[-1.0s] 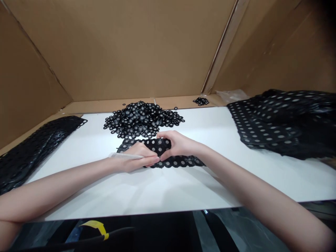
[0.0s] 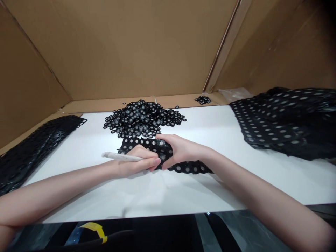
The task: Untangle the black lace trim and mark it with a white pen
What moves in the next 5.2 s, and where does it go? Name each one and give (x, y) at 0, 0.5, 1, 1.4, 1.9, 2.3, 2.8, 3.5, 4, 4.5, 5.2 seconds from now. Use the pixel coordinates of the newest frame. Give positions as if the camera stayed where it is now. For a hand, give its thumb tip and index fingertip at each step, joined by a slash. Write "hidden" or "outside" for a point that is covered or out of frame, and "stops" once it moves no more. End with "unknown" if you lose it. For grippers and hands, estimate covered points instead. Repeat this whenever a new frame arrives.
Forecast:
white pen: (128, 157) (132, 160) (127, 139) (133, 135) (134, 139) (136, 141) (130, 143) (134, 147) (128, 147) (129, 150) (131, 154)
left hand: (159, 160)/(149, 174) (161, 166)/(146, 176) (156, 143)/(145, 157) (155, 135)/(147, 146) (156, 137)/(146, 148) (157, 141)/(147, 151) (154, 143)/(146, 155) (156, 149)/(146, 159) (153, 143)/(146, 155) (157, 150)/(145, 163) (157, 157)/(145, 168)
right hand: (163, 169)/(150, 139) (163, 169)/(151, 144) (166, 164)/(157, 142) (159, 141)/(158, 142) (160, 142)/(159, 142) (160, 144)/(159, 143) (160, 150)/(159, 140) (159, 150)/(158, 140) (159, 159)/(157, 141) (160, 159)/(158, 141) (159, 162)/(156, 143)

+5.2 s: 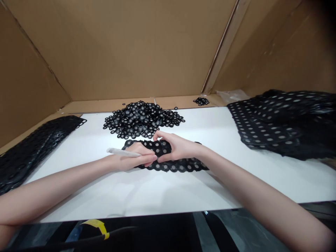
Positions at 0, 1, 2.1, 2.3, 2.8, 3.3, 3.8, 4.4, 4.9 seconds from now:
white pen: (130, 154) (129, 157) (132, 136) (132, 136) (135, 139) (130, 144) (133, 147) (126, 147) (131, 151)
black perforated lace trim strip: (164, 155) (167, 158) (169, 156) (169, 156) (171, 156) stops
left hand: (157, 156)/(145, 168) (157, 158)/(147, 173) (155, 134)/(147, 146) (155, 135)/(146, 147) (158, 140)/(147, 152) (155, 143)/(146, 156) (157, 146)/(146, 158) (154, 145)/(145, 160) (158, 152)/(146, 166)
right hand: (159, 162)/(155, 143) (161, 173)/(148, 140) (160, 143)/(159, 143) (160, 144)/(159, 143) (162, 144)/(159, 144) (161, 152)/(160, 142) (162, 152)/(158, 142) (160, 162)/(157, 143) (160, 163)/(156, 144)

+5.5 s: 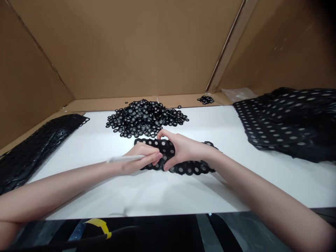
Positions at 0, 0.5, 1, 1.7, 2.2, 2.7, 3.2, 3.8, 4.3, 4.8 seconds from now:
white pen: (132, 158) (133, 159) (134, 158) (130, 139) (135, 137) stops
left hand: (160, 152)/(151, 166) (163, 160)/(150, 175) (164, 162)/(148, 175) (159, 142)/(148, 158) (157, 135)/(149, 148) (158, 136)/(148, 149) (159, 139)/(147, 150) (158, 136)/(149, 148) (160, 140)/(148, 152) (158, 141)/(146, 153)
right hand: (165, 171)/(158, 143) (168, 172)/(156, 144) (167, 173)/(154, 145) (166, 160)/(159, 141) (160, 144)/(160, 143) stops

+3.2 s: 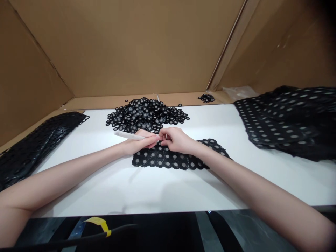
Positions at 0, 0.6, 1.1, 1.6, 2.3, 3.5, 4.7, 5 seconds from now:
white pen: (135, 137) (135, 135) (137, 137) (134, 137) (132, 143) (128, 152) (136, 151) (135, 157)
left hand: (160, 137)/(148, 148) (159, 134)/(150, 147) (160, 138)/(148, 150) (159, 139)/(147, 151) (159, 142)/(148, 154) (161, 150)/(150, 165) (164, 154)/(149, 164) (162, 154)/(153, 166)
right hand: (163, 143)/(162, 143) (164, 142)/(163, 142) (164, 143)/(162, 143) (163, 144)/(162, 142) (162, 152)/(166, 147) (165, 166)/(170, 154) (162, 160)/(172, 149) (162, 164)/(174, 147)

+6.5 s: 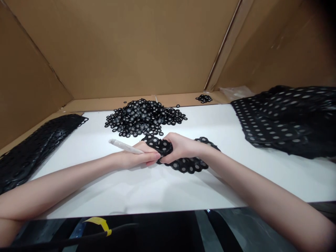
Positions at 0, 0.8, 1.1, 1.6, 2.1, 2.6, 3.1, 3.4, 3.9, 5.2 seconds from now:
white pen: (131, 149) (127, 137) (130, 140) (130, 140) (131, 143) (127, 145) (130, 148) (127, 154) (124, 154) (125, 151)
left hand: (161, 155)/(145, 166) (155, 135)/(147, 151) (154, 138)/(146, 151) (155, 139)/(144, 151) (155, 142)/(146, 154) (154, 144)/(145, 157) (156, 149)/(144, 160) (153, 149)/(146, 161) (153, 152)/(143, 165) (154, 151)/(141, 164)
right hand: (163, 162)/(168, 155) (159, 148)/(161, 145) (158, 144)/(159, 144) (161, 144)/(161, 145) (157, 152)/(160, 146) (159, 153)/(162, 147) (158, 154)/(163, 148) (156, 161)/(169, 149) (156, 161)/(167, 150) (157, 162)/(169, 148)

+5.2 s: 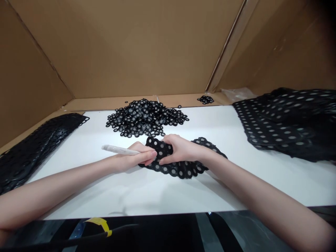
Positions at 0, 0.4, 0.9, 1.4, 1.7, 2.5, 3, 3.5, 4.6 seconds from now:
white pen: (127, 152) (129, 156) (122, 160) (126, 156) (125, 159) (126, 162) (127, 155) (127, 151) (99, 136)
black perforated lace trim strip: (182, 161) (183, 161) (183, 162) (183, 162) (182, 162) (181, 162) (182, 161) hidden (163, 153)
left hand: (156, 152)/(143, 165) (158, 157)/(144, 169) (154, 158)/(145, 171) (158, 158)/(142, 172) (157, 161)/(142, 173) (157, 166)/(142, 176) (158, 162)/(141, 173) (156, 158)/(141, 171) (120, 127)/(123, 144)
right hand: (159, 163)/(171, 149) (159, 164)/(170, 150) (159, 166)/(168, 157) (161, 169)/(164, 160) stops

